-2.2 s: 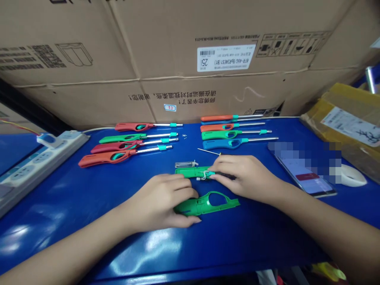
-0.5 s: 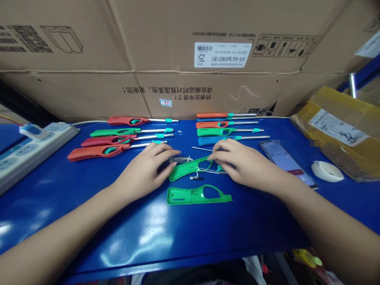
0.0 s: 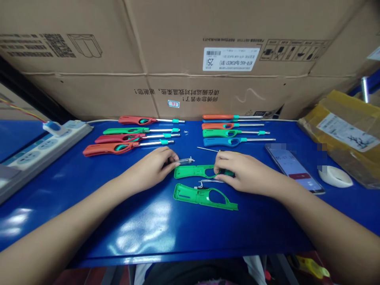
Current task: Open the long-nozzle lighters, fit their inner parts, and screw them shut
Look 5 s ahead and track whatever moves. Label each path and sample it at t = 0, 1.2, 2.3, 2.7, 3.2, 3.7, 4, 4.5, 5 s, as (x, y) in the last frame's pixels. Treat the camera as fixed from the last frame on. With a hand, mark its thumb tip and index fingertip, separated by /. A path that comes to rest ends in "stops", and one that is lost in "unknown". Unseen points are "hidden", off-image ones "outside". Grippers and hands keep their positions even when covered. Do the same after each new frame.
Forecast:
green lighter shell half (cover): (199, 171) (199, 156) stops
green lighter shell half (base): (204, 197) (197, 190) (196, 181) stops
metal lighter nozzle with wired igniter: (220, 181) (232, 171) (236, 176) (236, 174) (234, 175) (234, 176) (235, 177) (239, 179) (233, 178)
clear lighter fuel tank: (182, 162) (192, 168) stops
left hand: (180, 162)/(177, 164) (190, 198)/(193, 189) (189, 188)/(189, 180) stops
right hand: (218, 176)/(218, 176) (234, 174)/(237, 177) (238, 182)/(238, 182) (237, 180)/(239, 180) (236, 181)/(233, 181) (236, 181)/(234, 184) (234, 179)/(236, 184) (233, 182)/(235, 185) (227, 181)/(230, 185)

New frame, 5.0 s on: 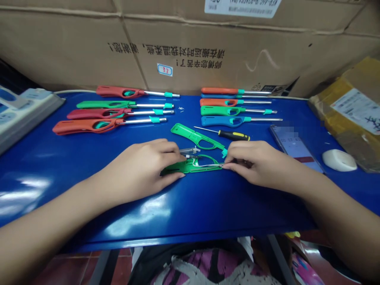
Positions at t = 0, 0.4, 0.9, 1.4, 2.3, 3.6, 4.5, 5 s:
metal lighter nozzle with wired igniter: (236, 164) (237, 164) (228, 166) (229, 170) (234, 165) (236, 164) stops
left hand: (181, 174)/(186, 163) (188, 171)/(195, 155) (189, 163)/(194, 161) (190, 164)/(196, 161) stops
right hand: (227, 165)/(229, 169) (208, 174)/(205, 170) (214, 171)/(213, 174) (218, 179)/(215, 179) (213, 168)/(213, 171) (214, 168)/(212, 169) (212, 169)/(210, 168) (212, 168)/(210, 168)

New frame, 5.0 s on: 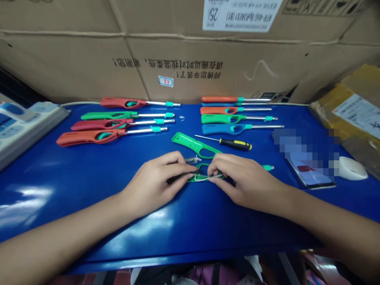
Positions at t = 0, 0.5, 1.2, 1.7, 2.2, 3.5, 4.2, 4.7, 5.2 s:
metal lighter nozzle with wired igniter: (239, 172) (239, 170) (240, 171) (238, 171) (239, 172) (241, 175) (241, 175) (235, 178) (233, 178)
teal plastic trigger: hidden hidden hidden hidden hidden (227, 161) (209, 172) (203, 173) (201, 172)
right hand: (214, 178)/(212, 178) (214, 174)/(212, 177) (214, 174)/(212, 177) (209, 182)/(210, 182) (208, 178)/(212, 179) (234, 160)/(234, 164) (221, 173)/(220, 173) (218, 177)/(216, 182) (215, 176)/(214, 180)

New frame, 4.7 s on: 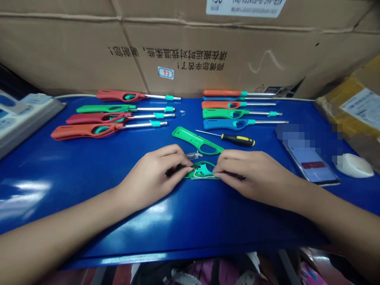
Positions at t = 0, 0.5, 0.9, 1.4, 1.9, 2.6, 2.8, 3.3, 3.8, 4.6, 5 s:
metal lighter nozzle with wired igniter: (237, 175) (236, 175) (234, 176) (233, 177) (235, 175) (238, 171) (239, 170) (239, 170) (239, 170) (247, 166) (247, 166)
left hand: (190, 169)/(194, 168) (190, 168)/(194, 169) (189, 168)/(194, 170) (189, 170)/(194, 169) (190, 185)/(196, 170) (193, 179)/(195, 170) (193, 179)/(196, 170) (194, 178)/(198, 166) (192, 180)/(200, 172) (193, 185)/(206, 178) (184, 159)/(186, 153)
right hand: (220, 174)/(218, 178) (216, 173)/(215, 177) (217, 174)/(213, 178) (218, 175)/(216, 182) (218, 177)/(212, 178) (214, 187)/(207, 171) (212, 192)/(204, 173) (218, 182)/(205, 169) (226, 172)/(218, 171) (215, 177)/(212, 178) (214, 177)/(215, 179)

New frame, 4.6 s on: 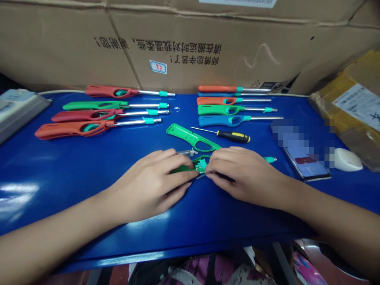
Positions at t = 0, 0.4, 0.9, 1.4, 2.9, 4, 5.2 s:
clear lighter fuel tank: (185, 154) (182, 154) (181, 153) (185, 157) (184, 161) (185, 164) (183, 164)
left hand: (188, 183)/(201, 176) (178, 156)/(180, 151) (178, 155)/(179, 152) (186, 162)/(187, 160) (189, 163)/(192, 162) (189, 167)/(194, 166) (189, 170)/(196, 162)
right hand: (210, 174)/(207, 176) (209, 174)/(210, 176) (209, 177)/(208, 179) (209, 168)/(204, 169) (211, 163)/(211, 170) (210, 166)/(208, 173) (208, 164)/(206, 168)

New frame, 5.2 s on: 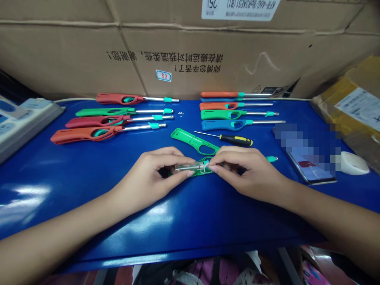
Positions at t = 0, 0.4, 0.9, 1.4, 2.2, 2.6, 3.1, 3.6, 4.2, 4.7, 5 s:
left hand: (193, 173)/(200, 165) (193, 173)/(203, 164) (191, 174)/(202, 166) (190, 175)/(200, 166) (185, 174)/(191, 170) (186, 175)/(190, 174) (184, 174)/(187, 171) (184, 174)/(184, 171) (185, 179)/(205, 171) (183, 179)/(204, 172) (185, 175)/(197, 167)
right hand: (212, 167)/(210, 171) (212, 169)/(208, 173) (211, 169)/(211, 176) (211, 170)/(210, 176) (211, 177)/(200, 165) (211, 186)/(196, 170) (212, 184)/(197, 167) (219, 168)/(203, 157) (214, 168)/(216, 169) (228, 159)/(225, 162) (228, 160)/(229, 162)

